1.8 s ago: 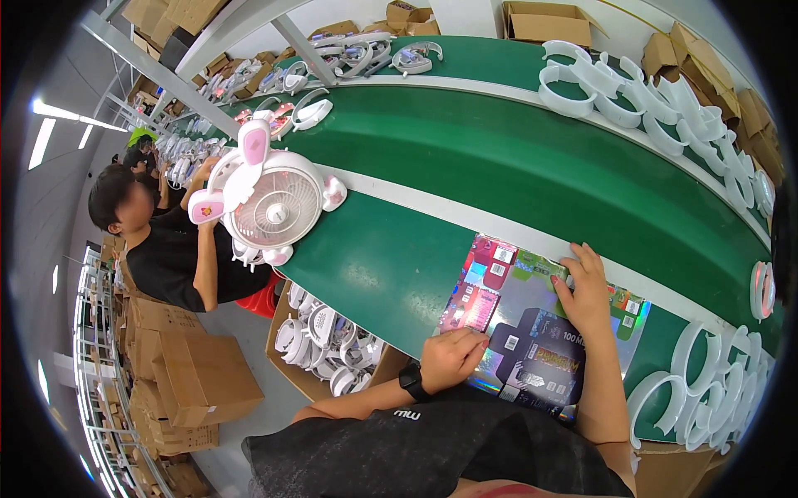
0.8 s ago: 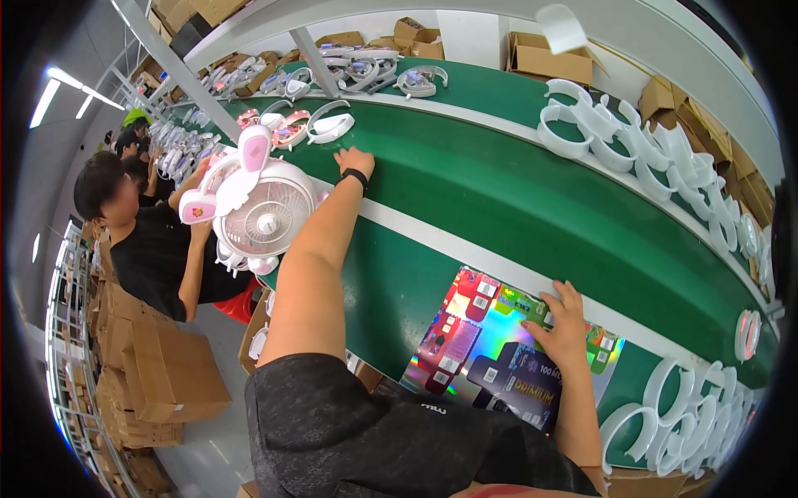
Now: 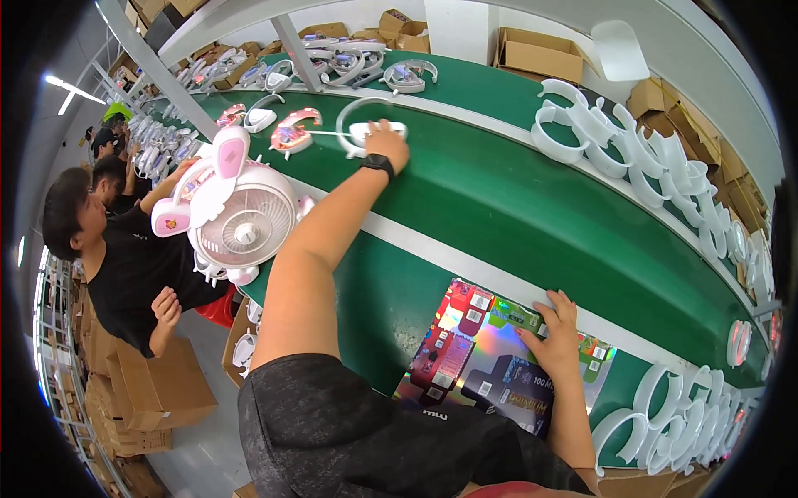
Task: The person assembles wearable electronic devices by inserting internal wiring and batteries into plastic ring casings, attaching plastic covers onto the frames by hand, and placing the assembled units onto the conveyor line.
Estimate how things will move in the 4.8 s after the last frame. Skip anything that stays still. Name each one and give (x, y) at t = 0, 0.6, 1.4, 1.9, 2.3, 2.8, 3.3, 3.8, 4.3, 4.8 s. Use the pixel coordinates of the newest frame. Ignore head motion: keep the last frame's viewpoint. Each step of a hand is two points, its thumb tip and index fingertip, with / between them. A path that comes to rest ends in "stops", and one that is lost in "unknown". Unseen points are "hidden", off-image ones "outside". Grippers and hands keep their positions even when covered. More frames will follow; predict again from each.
ring frame with red LEDs and battery: (294, 132) (398, 147) (433, 156) (507, 303) (467, 376) (463, 375) stops
white ring casing with speaker grille: (372, 129) (485, 189) (534, 198) (611, 341) (584, 368) stops
left hand: (394, 146)/(382, 133) (388, 162)/(395, 147) (415, 180)/(415, 164) (468, 339)/(470, 325) (471, 406)/(464, 394) (475, 392)/(485, 384) (484, 393)/(475, 388) (491, 383)/(490, 373) stops
right hand: (519, 334)/(535, 307) (503, 312)/(522, 274) (538, 223)/(543, 217) (591, 378)/(598, 374) (565, 399)/(573, 391) (491, 397)/(500, 386) (499, 394)/(503, 389) (502, 392)/(507, 388) (502, 394)/(506, 390) (498, 401)/(501, 393)

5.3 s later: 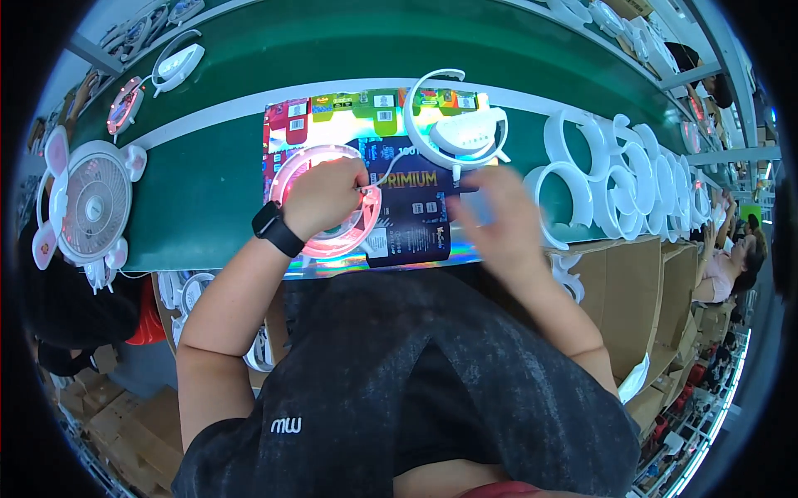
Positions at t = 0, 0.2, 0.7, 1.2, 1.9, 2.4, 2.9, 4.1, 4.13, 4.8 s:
ring frame with red LEDs and battery: (324, 199) (346, 187) (340, 191) (340, 191) (352, 189) (385, 215) (404, 219) (374, 243) (374, 243) (379, 159)
white ring casing with speaker grille: (456, 124) (456, 124) (456, 124) (456, 124) (456, 124) (456, 124) (456, 124) (456, 124) (456, 124) (466, 86)
translucent white C-shaped cover: (557, 203) (555, 201) (376, 152) (341, 165) (329, 189) (375, 218) (401, 220) (372, 249) (373, 248) (367, 160)
left hand: (359, 190)/(362, 183) (376, 174)/(374, 168) (374, 145)/(399, 130) (297, 200)/(253, 128) (371, 232)/(319, 161) (375, 170)/(361, 146) (380, 169)/(380, 149) (415, 216)/(395, 194) (414, 217)/(398, 197) (374, 175)/(358, 144)
right hand: (456, 209)/(469, 187) (538, 222)/(551, 208) (423, 250)/(426, 213) (401, 235)/(372, 217) (404, 227)/(374, 218) (432, 197)/(438, 179) (442, 202)/(444, 180) (448, 198)/(439, 180) (448, 198)/(438, 181) (462, 98)/(450, 110)

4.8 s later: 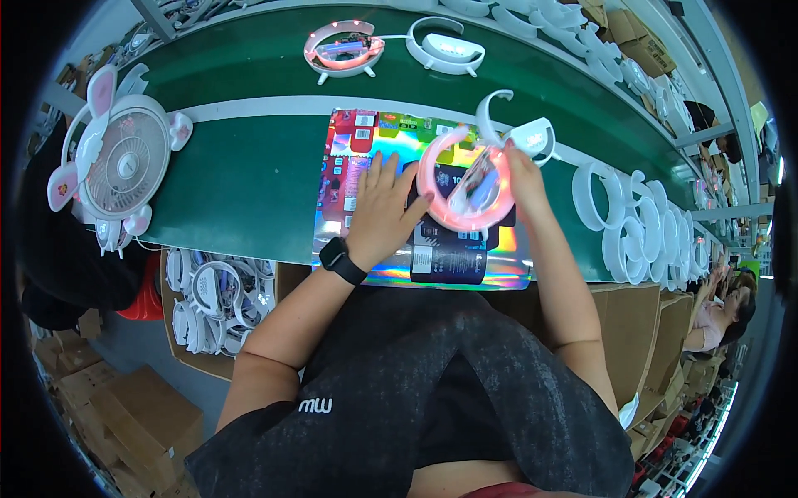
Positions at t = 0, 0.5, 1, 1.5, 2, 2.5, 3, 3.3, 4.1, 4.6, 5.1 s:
ring frame with red LEDs and battery: (470, 184) (558, 90) (563, 88) (625, 151) stops
white ring casing with speaker grille: (521, 132) (540, 133) (565, 135) (603, 140) (603, 140) (603, 140) (603, 140) (603, 140) (603, 140) hidden hidden
translucent white C-shaped cover: (464, 183) (551, 85) (557, 84) (624, 151) stops
ring frame with red LEDs and battery: (343, 50) (343, 50) (343, 50) (408, 56) (374, 181) (366, 187) (377, 220) (376, 224) (377, 226) stops
white ring casing with speaker grille: (445, 47) (445, 47) (445, 47) (486, 62) (488, 170) (475, 155) stops
left hand: (428, 197)/(415, 166) (427, 216)/(418, 180) (427, 215)/(417, 181) (405, 81)/(404, 59) (367, 226)/(360, 215) (424, 213)/(422, 199) (418, 230)/(406, 227) (414, 233)/(405, 230) (412, 230)/(419, 223) stops
right hand: (510, 141)/(494, 150) (592, 86)/(574, 94) (581, 84)/(600, 83) (483, 84)/(490, 75) (504, 214)/(505, 199) (436, 224)/(433, 199) (437, 236)/(438, 226) (430, 239)/(431, 229) (430, 242)/(431, 235) (429, 250)/(431, 237) (567, 202)/(579, 190)

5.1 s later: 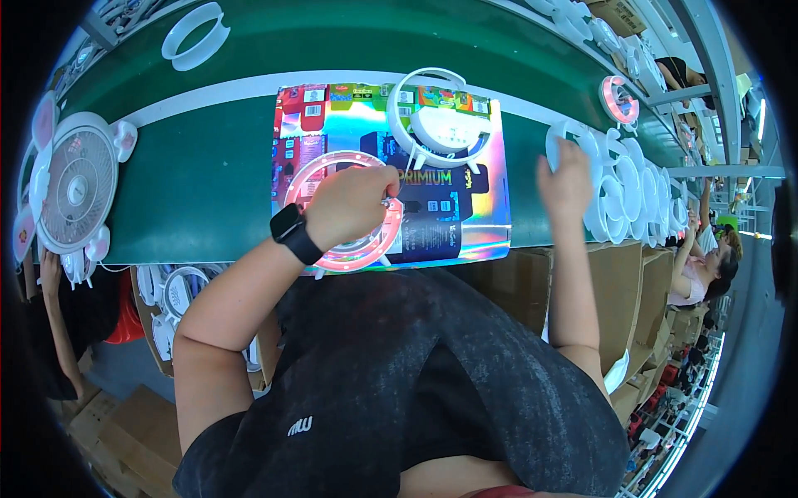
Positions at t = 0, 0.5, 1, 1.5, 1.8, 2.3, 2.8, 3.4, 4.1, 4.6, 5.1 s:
ring frame with red LEDs and battery: (344, 212) (352, 192) (350, 199) (377, 190) (380, 188) (400, 213) (393, 226) (398, 230) (404, 240) (404, 228) (410, 190)
translucent white C-shaped cover: (570, 149) (512, 131) (389, 146) (360, 187) (363, 185) (392, 218) (387, 227) (391, 231) (399, 236) (397, 226) (399, 189)
left hand: (380, 202)/(388, 194) (436, 178)/(426, 153) (351, 218)/(325, 143) (368, 238)/(318, 163) (369, 234)/(318, 165) (372, 142)/(352, 122) (393, 173)/(409, 168) (376, 174)/(378, 152) (368, 185)/(377, 168) (377, 181)/(367, 158) (401, 206)/(364, 178)
right hand: (542, 163)/(554, 149) (564, 122)/(547, 120) (420, 219)/(398, 203) (408, 238)/(378, 224) (408, 237)/(386, 227) (436, 203)/(442, 178) (433, 199)/(425, 194) (439, 208)/(434, 194) (442, 218)/(440, 201) (439, 198)/(437, 188) (451, 167)/(444, 163)

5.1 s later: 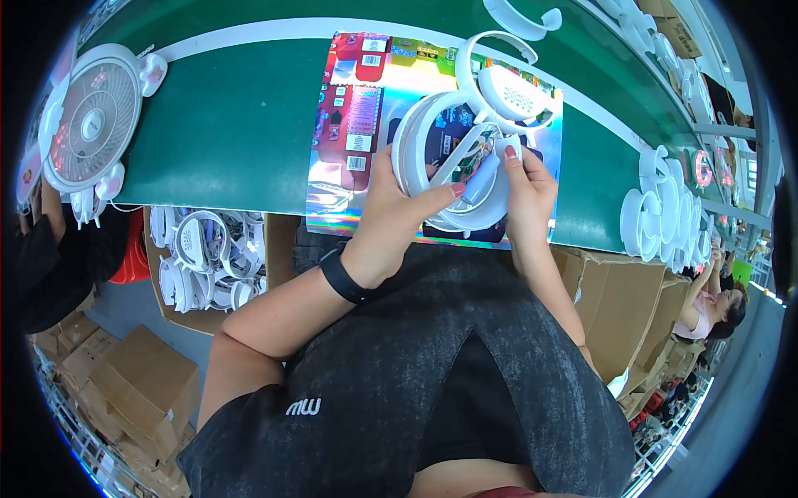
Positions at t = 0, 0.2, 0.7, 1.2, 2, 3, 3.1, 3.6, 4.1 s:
ring frame with red LEDs and battery: (461, 164) (469, 162) (472, 141) (455, 170) (444, 145) (424, 151) (421, 152) (407, 155) (415, 158)
white ring casing with speaker grille: (506, 86) (506, 86) (506, 86) (506, 86) (506, 86) (505, 63) (503, 62) (430, 112) (485, 102)
translucent white C-shaped cover: (454, 162) (463, 160) (467, 137) (450, 169) (438, 145) (418, 147) (415, 148) (403, 150) (410, 153)
translucent white C-shaped cover: (521, 16) (521, 16) (521, 16) (521, 16) (606, 67) (605, 140) stops
left hand: (457, 182)/(417, 143) (451, 181)/(423, 139) (463, 190)/(429, 135) (433, 138)/(434, 113) (387, 95)/(399, 122) (387, 103)/(390, 86) (390, 98)/(396, 87) (359, 90)/(363, 81) (341, 94)/(348, 77)
right hand: (508, 149)/(499, 143) (523, 131)/(495, 142) (539, 132)/(501, 131) (524, 147)/(495, 129) (589, 81)/(591, 74) (498, 117)/(509, 104) (499, 112)/(512, 98) (480, 171)/(482, 158) (473, 156)/(482, 124)

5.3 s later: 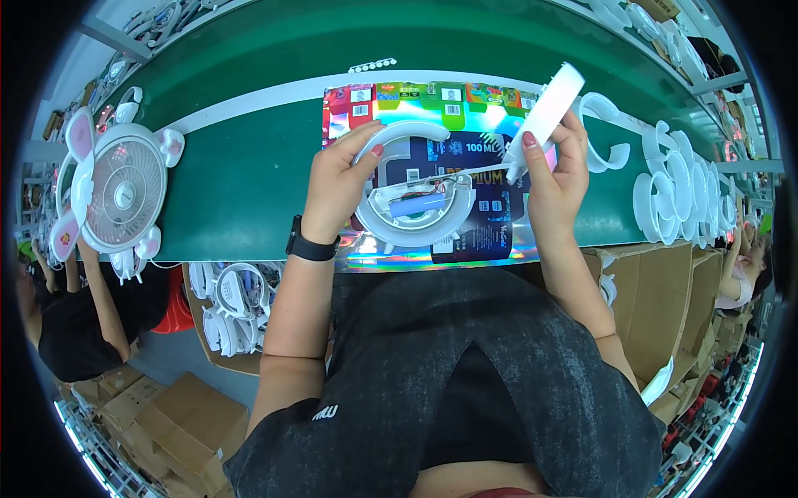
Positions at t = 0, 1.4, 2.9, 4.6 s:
ring frame with red LEDs and battery: (416, 190) (395, 183) (412, 218) (430, 167)
white ring casing with speaker grille: (542, 122) (406, 164) (440, 208) (458, 167)
translucent white C-shaped cover: (414, 186) (395, 177) (407, 218) (430, 161)
left hand: (379, 149)/(382, 127) (314, 126)/(349, 123) (361, 142)/(376, 147) (393, 160)/(378, 112)
right hand: (528, 135)/(532, 129) (459, 172)/(475, 130) (472, 174)/(459, 151) (504, 164)/(508, 133)

